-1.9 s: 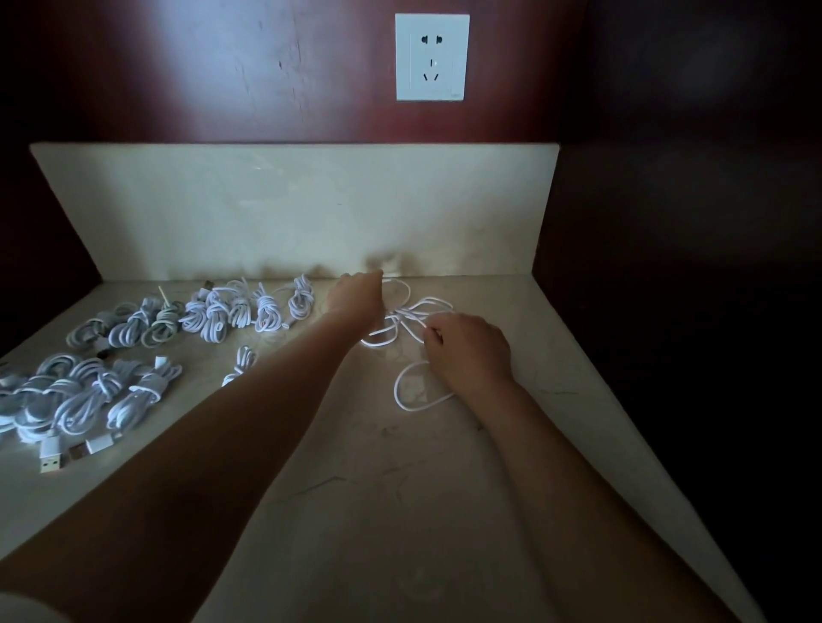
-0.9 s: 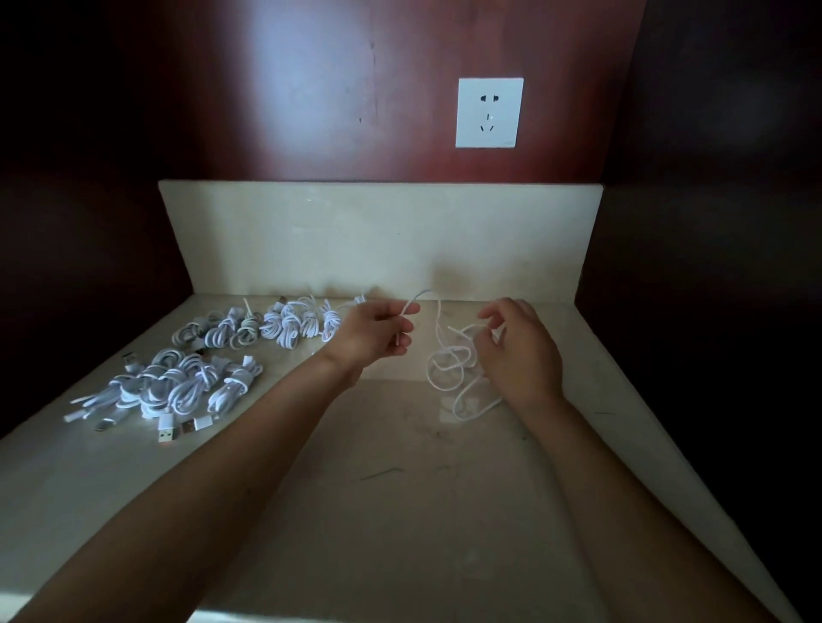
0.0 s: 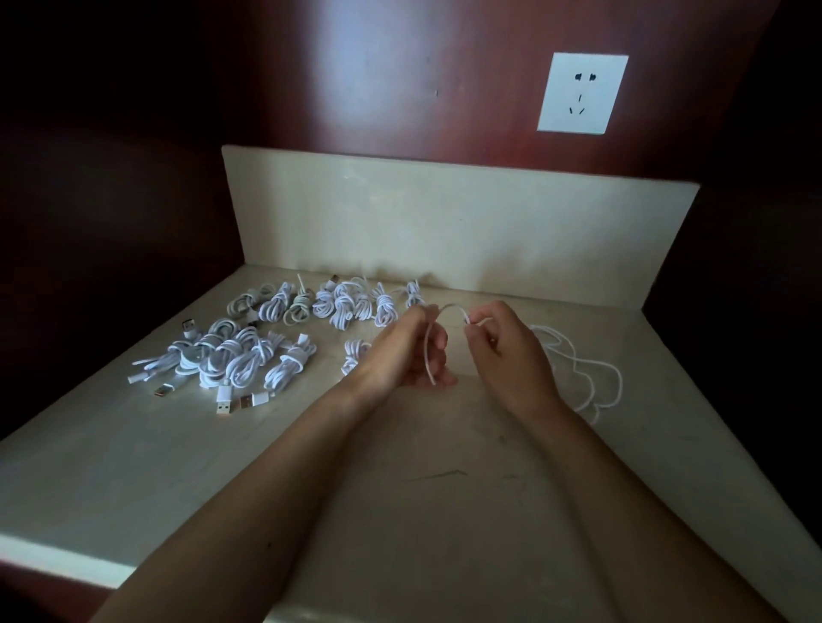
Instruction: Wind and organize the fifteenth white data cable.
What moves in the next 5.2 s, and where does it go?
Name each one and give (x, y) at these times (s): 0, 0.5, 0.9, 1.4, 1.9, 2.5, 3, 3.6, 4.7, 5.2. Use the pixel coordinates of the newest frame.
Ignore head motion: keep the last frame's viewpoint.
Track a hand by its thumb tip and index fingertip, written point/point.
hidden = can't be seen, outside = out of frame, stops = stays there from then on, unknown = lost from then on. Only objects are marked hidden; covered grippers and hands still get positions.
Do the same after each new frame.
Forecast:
white data cable: (546, 353) (561, 363) (525, 355) (483, 376) (475, 351) (487, 368) (460, 349) (434, 379) (480, 355) (448, 341)
left hand: (434, 309)/(444, 345) (444, 327)/(453, 345) (413, 309)/(434, 306) (389, 302)/(398, 306) (403, 310)/(435, 327) (473, 327)/(455, 373) (420, 299)/(450, 331) (357, 287)/(378, 314) (477, 340)/(453, 385) (409, 291)/(453, 308)
right hand: (469, 327)/(469, 325) (474, 337)/(473, 334) (455, 355)/(458, 368) (453, 356)/(470, 389) (482, 321)/(475, 339) (470, 328)/(465, 346) (453, 355)/(450, 359) (435, 391)/(442, 403) (479, 325)/(471, 326) (460, 347)/(462, 355)

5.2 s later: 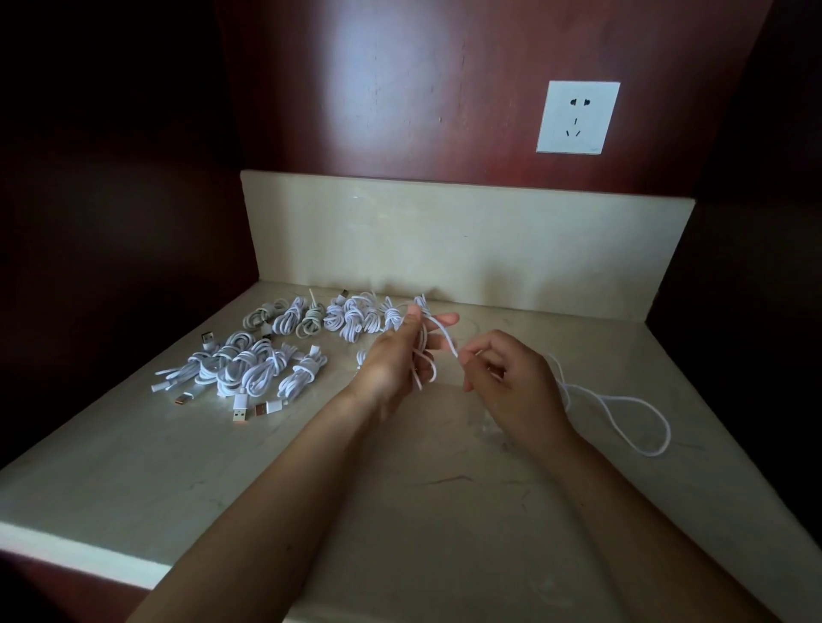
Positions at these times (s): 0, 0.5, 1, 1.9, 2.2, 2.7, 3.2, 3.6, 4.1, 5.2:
white data cable: (452, 351) (436, 378) (431, 383) (434, 341) (414, 345) (424, 368) (443, 386) (444, 380) (437, 355) (430, 385)
left hand: (415, 303)/(457, 320) (379, 296)/(408, 309) (433, 322)/(436, 373) (405, 298)/(441, 315) (381, 291)/(418, 306) (408, 320)/(415, 344) (461, 322)/(464, 394) (475, 375)/(466, 393) (439, 314)/(467, 332) (452, 325)/(443, 377)
right hand: (464, 356)/(466, 364) (443, 386)/(447, 393) (434, 383)/(436, 389) (453, 367)/(461, 372) (448, 371)/(427, 358) (437, 364)/(432, 384) (464, 348)/(467, 359) (471, 343)/(473, 352) (483, 340)/(484, 348) (446, 363)/(453, 374)

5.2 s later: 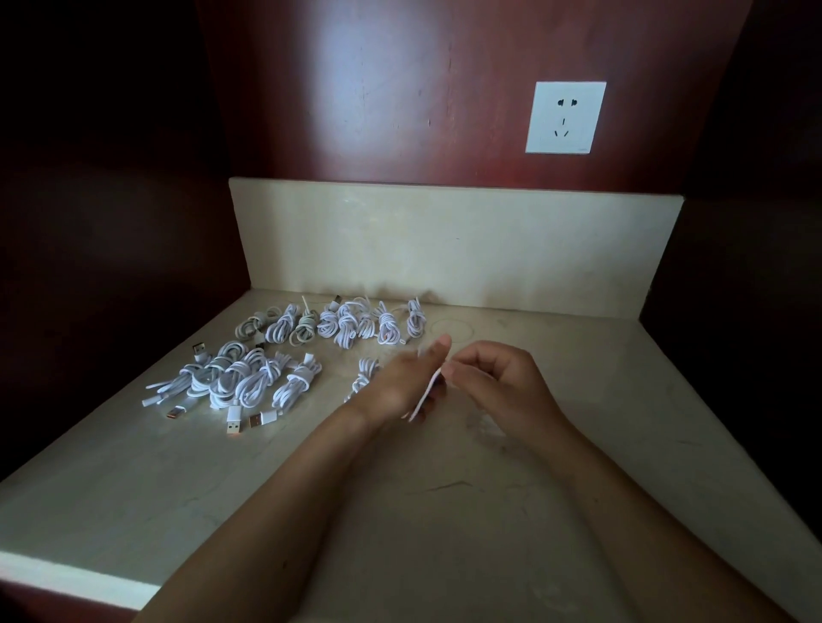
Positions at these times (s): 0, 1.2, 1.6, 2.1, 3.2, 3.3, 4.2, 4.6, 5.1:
white data cable: (426, 390) (416, 381) (419, 386) (405, 363) (445, 379) (447, 379) (459, 352) (458, 362) (451, 352)
left hand: (447, 329)/(439, 382) (389, 304)/(404, 340) (457, 340)/(440, 376) (438, 327)/(453, 332) (467, 405)/(472, 389) (466, 410)/(477, 386) (464, 347)/(472, 334) (457, 369)/(473, 351) (429, 303)/(432, 343)
right hand: (442, 367)/(449, 379) (436, 376)/(462, 397) (453, 364)/(453, 365) (478, 355)/(483, 327) (449, 363)/(438, 358) (448, 364)/(436, 354) (469, 339)/(464, 327) (471, 342)/(467, 336) (467, 333)/(462, 335)

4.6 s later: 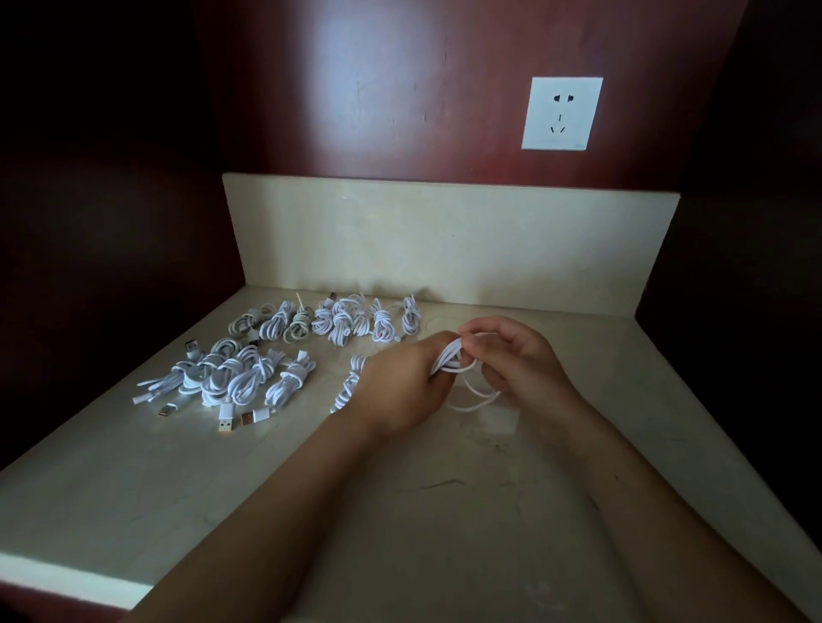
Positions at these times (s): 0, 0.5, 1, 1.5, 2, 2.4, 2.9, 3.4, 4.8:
white data cable: (452, 360) (445, 349) (436, 359) (443, 351) (440, 362) (451, 367) (459, 369) (444, 358) (474, 357)
left hand: (451, 366)/(467, 348) (422, 300)/(426, 340) (422, 315)/(402, 353) (429, 312)/(420, 345) (439, 318)/(420, 349) (442, 322)/(430, 357) (442, 316)/(431, 351) (417, 303)/(429, 339) (464, 333)/(455, 357)
right hand: (465, 340)/(461, 334) (461, 330)/(455, 332) (456, 349)/(460, 357) (448, 356)/(436, 367) (451, 351)/(444, 365) (459, 335)/(469, 365) (448, 337)/(459, 361) (439, 369)/(433, 376) (484, 322)/(484, 330)

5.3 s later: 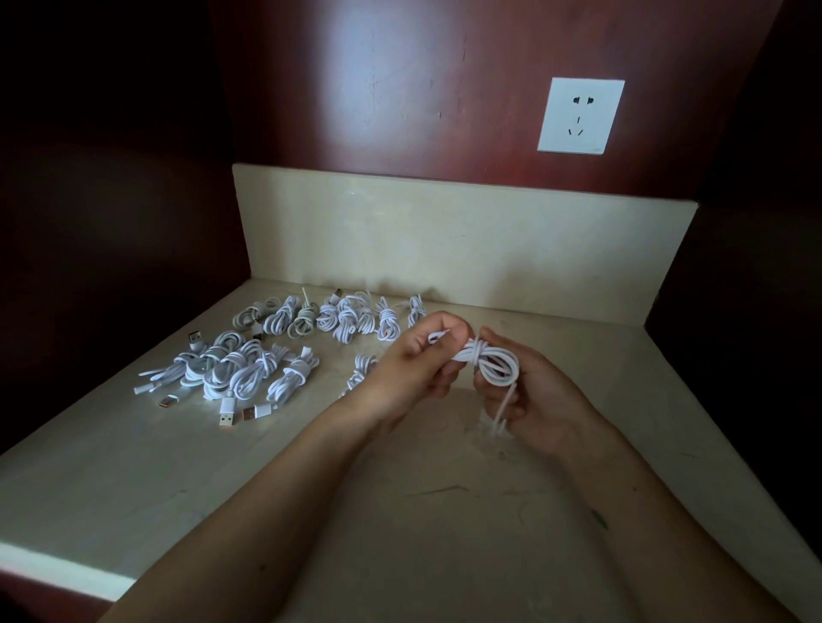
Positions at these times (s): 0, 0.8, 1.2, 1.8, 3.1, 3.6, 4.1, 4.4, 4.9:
white data cable: (480, 356) (436, 352) (473, 361) (453, 352) (466, 352) (460, 357) (453, 364) (450, 362) (434, 369)
left hand: (466, 329)/(463, 345) (437, 332)/(429, 343) (464, 331)/(459, 349) (451, 328)/(443, 342) (454, 333)/(452, 344) (452, 330)/(451, 349) (430, 348)/(442, 368) (424, 342)/(434, 365) (422, 328)/(425, 336)
right hand: (482, 335)/(486, 360) (446, 353)/(438, 377) (483, 325)/(474, 352) (470, 346)/(467, 361) (482, 335)/(467, 344) (478, 352)/(475, 352) (467, 357)/(455, 340) (456, 357)/(443, 348) (442, 373)/(434, 375)

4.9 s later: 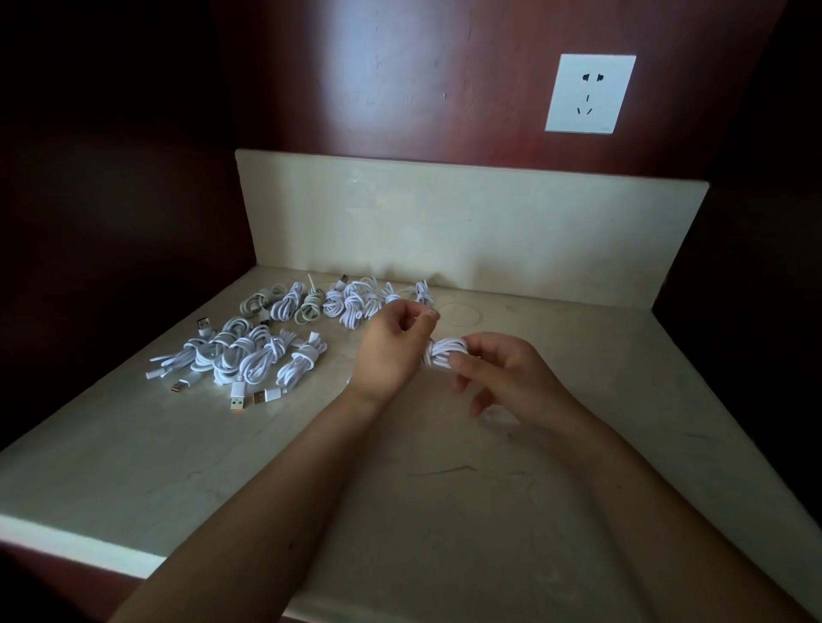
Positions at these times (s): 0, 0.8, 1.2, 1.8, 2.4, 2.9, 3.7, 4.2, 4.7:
white data cable: (442, 352) (443, 350) (446, 352) (475, 350) (428, 370) (390, 380) stops
left hand: (429, 312)/(432, 320) (433, 315)/(448, 317) (435, 317)/(453, 321) (468, 336)/(480, 322) (452, 356)/(450, 339) (410, 363)/(410, 355) (403, 342)/(401, 344) (354, 405)/(367, 393) outside
right hand: (450, 356)/(442, 358) (467, 349)/(461, 349) (466, 342)/(461, 343) (500, 330)/(502, 331) (454, 344)/(433, 339) (414, 346)/(400, 342) (431, 355)/(422, 336) (432, 412)/(427, 390) outside/(403, 581)

